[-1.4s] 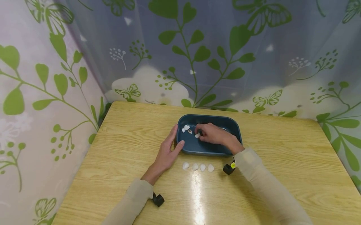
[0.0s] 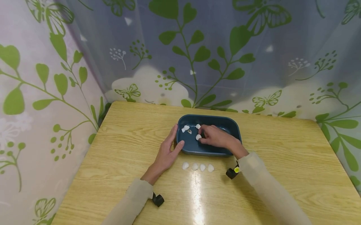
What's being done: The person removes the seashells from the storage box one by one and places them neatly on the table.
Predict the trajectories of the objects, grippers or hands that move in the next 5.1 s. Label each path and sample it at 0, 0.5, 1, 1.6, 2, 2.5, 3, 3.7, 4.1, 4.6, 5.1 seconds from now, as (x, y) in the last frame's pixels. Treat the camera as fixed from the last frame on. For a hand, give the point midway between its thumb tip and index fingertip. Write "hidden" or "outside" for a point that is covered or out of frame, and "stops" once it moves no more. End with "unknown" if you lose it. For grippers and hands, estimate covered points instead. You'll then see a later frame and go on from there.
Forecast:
white seashell: (199, 137) (201, 138) (195, 159) (186, 179) stops
white seashell: (198, 126) (198, 126) (198, 126) (198, 126) (198, 126) (198, 126) (198, 126) (198, 127) (197, 128) (196, 131) (198, 134)
right hand: (197, 136) (200, 138) (195, 157) (187, 175) (186, 175) (189, 169) (202, 141) (199, 127) (197, 128) (196, 131) (197, 134)

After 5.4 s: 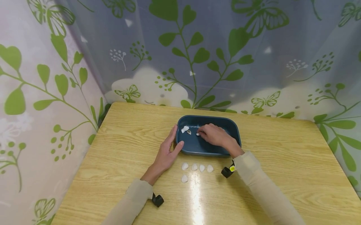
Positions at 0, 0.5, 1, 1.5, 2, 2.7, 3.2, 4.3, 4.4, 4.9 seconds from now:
white seashell: (198, 134) (205, 131) (206, 134) (206, 135) (207, 136) (207, 141) (207, 141) (195, 178) (194, 177) (196, 174)
right hand: (197, 133) (206, 133) (208, 134) (205, 134) (206, 136) (205, 139) (206, 140) (196, 174) stops

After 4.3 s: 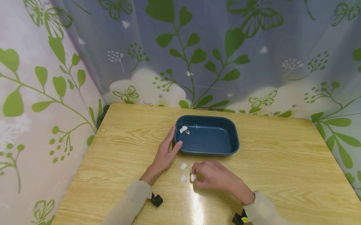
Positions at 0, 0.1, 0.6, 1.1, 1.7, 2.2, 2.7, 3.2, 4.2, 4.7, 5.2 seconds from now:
white seashell: (184, 128) (184, 128) (184, 128) (184, 128) (184, 128) (184, 128) (193, 130) (200, 133) (202, 142) (204, 142) (206, 144)
right hand: (194, 174) (195, 174) (196, 172) (194, 169) (195, 135) (188, 129) (192, 129) (199, 130) (201, 142) (203, 142) (205, 143)

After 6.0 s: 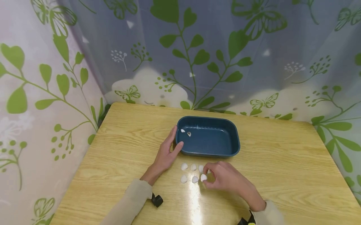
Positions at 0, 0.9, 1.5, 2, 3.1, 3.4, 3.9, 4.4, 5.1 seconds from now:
small brownish shell: (189, 134) (189, 134) (189, 134) (191, 136) (197, 142) (198, 142) (198, 143) (203, 142) (215, 156)
right hand: (204, 174) (202, 161) (194, 136) (191, 134) (196, 141) (196, 141) (197, 142) (201, 141) (214, 156)

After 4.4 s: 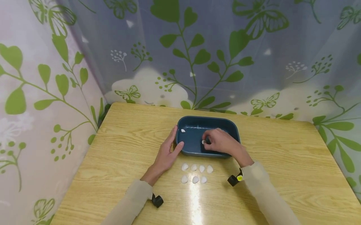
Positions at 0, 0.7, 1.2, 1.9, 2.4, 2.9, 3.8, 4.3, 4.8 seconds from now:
small brownish shell: (203, 142) (216, 157) (220, 171) stops
small white shell: (183, 131) (183, 131) (183, 131) (183, 131) (183, 131) (183, 131) (189, 137) (192, 141) (193, 141)
right hand: (202, 141) (214, 156) (218, 169) (213, 165) (201, 140) (187, 131) (191, 140) stops

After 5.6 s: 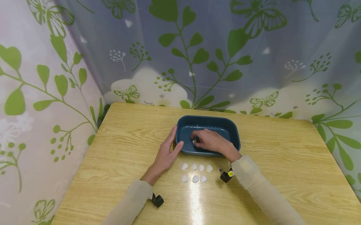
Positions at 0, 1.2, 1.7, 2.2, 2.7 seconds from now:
small white shell: (194, 142) (196, 143) (199, 144) (211, 145) (230, 168)
right hand: (192, 140) (197, 143) (200, 143) (211, 145) (229, 166)

